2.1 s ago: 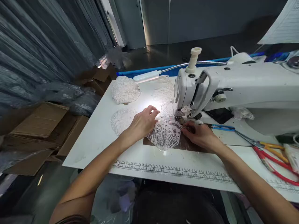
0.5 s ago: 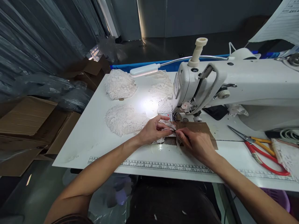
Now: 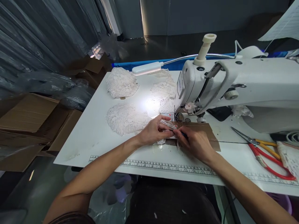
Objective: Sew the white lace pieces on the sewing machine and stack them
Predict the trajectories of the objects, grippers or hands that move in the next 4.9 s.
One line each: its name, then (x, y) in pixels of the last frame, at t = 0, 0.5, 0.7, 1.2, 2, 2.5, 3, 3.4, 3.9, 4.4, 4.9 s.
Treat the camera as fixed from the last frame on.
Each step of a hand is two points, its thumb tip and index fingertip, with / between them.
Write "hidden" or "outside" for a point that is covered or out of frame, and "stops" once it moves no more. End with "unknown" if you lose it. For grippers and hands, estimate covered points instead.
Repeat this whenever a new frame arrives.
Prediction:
white lace piece: (165, 126) (170, 131) (170, 133) (167, 130) (169, 126) (169, 126) (169, 126) stops
blue thread snips: (182, 133) (211, 125) (215, 125) stops
left hand: (175, 134)/(171, 121) (177, 139)/(178, 135) (176, 136)/(177, 132) (171, 125)/(172, 119) (174, 133)/(174, 133) (173, 132)/(174, 132) (173, 132)/(174, 132) (173, 131)/(174, 132) (172, 132)/(174, 132) (172, 130)/(174, 127) (172, 131)/(174, 125)
right hand: (176, 132)/(180, 139) (205, 127)/(203, 122) (189, 133)/(189, 133) (180, 128)/(182, 127) (188, 126)/(183, 125) (181, 129)/(174, 122) (185, 131)/(177, 123) (187, 132)/(177, 124) (186, 135)/(175, 128) (183, 136)/(174, 131) (183, 136)/(174, 131)

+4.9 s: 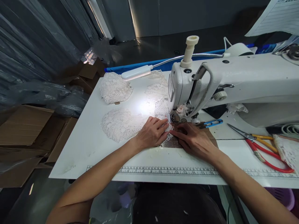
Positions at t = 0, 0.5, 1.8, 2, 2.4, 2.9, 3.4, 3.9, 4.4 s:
white lace piece: (164, 126) (165, 126) (164, 122) (164, 122) (165, 122) (163, 117) (165, 120) (162, 115) (163, 113)
left hand: (169, 133)/(171, 127) (169, 133)/(170, 126) (168, 130)/(171, 124) (168, 130)/(172, 124) (169, 129)/(171, 124) (169, 125)/(169, 121) (166, 120)/(166, 115) (169, 128)/(170, 127) (169, 129)/(171, 126)
right hand: (180, 137)/(171, 133) (180, 137)/(171, 133) (179, 136)/(171, 131) (179, 136)/(170, 131) (180, 136)/(171, 131) (179, 131)/(170, 126) (184, 128)/(177, 121) (187, 125)/(181, 124) (182, 129)/(173, 123)

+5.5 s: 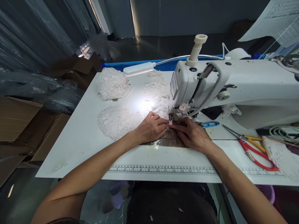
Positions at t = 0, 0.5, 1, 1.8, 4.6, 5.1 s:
white lace piece: (161, 113) (160, 112) (160, 109) (156, 104) (160, 112) (160, 112)
white lace piece: hidden hidden hidden hidden (152, 142) (151, 155)
left hand: (168, 129)/(170, 127) (166, 128)/(169, 125) (166, 128)/(169, 121) (164, 119)/(167, 119) (153, 134)/(152, 133) (148, 137)/(148, 137)
right hand: (178, 133)/(170, 127) (177, 130)/(170, 124) (178, 129)/(173, 123) (199, 134)/(194, 125) (210, 181)/(202, 190) (171, 132)/(154, 128)

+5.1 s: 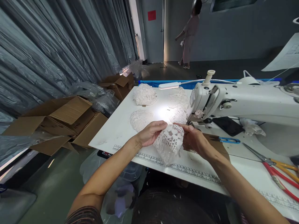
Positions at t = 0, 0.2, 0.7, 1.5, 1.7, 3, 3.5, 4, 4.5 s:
white lace piece: (169, 142) (173, 144) (172, 139) (174, 139) (176, 139) (173, 130) (178, 131) (175, 131) (175, 129)
left hand: (169, 127)/(168, 129) (168, 131)/(163, 131) (149, 117)/(148, 113) (184, 138)/(189, 139) (185, 135)/(185, 137) (184, 127)/(185, 116) (182, 139)/(179, 138) (180, 142)/(182, 143) (184, 144)/(185, 145)
right hand: (186, 128)/(173, 126) (178, 147)/(172, 143) (187, 138)/(186, 135) (198, 136)/(193, 134) (198, 135)/(193, 133) (183, 137)/(183, 131) (190, 136)/(182, 129) (194, 137)/(186, 131) (192, 137)/(186, 130)

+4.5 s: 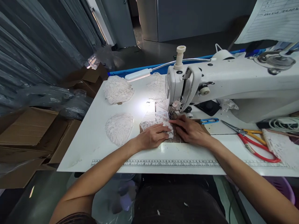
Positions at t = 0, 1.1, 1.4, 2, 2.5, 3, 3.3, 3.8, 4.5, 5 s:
white lace piece: (158, 124) (159, 125) (160, 123) (163, 129) (160, 126) (159, 124) stops
left hand: (169, 139)/(171, 139) (168, 136)/(169, 136) (168, 136)/(170, 135) (171, 132)/(172, 125) (164, 137)/(167, 130) (165, 131)/(167, 131) (166, 133)/(166, 134) (166, 134)/(168, 135) (168, 136)/(168, 137) (168, 136)/(169, 135)
right hand: (176, 129)/(170, 122) (182, 126)/(174, 119) (181, 130)/(172, 125) (187, 125)/(176, 121) (182, 129)/(172, 126) (178, 137)/(168, 135) (178, 138)/(168, 136) (178, 137)/(168, 134) (178, 132)/(168, 125) (179, 135)/(169, 132)

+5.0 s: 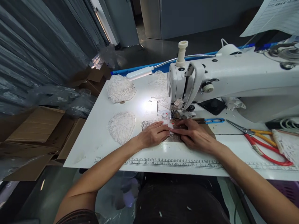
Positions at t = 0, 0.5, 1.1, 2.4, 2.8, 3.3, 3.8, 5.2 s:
white lace piece: (160, 122) (162, 124) (163, 123) (165, 122) (165, 122) (164, 119) (164, 116) (164, 114)
left hand: (170, 136)/(171, 135) (168, 135)/(168, 125) (168, 134)/(169, 124) (168, 131)/(171, 124) (169, 132)/(172, 124) (170, 129)/(171, 120) stops

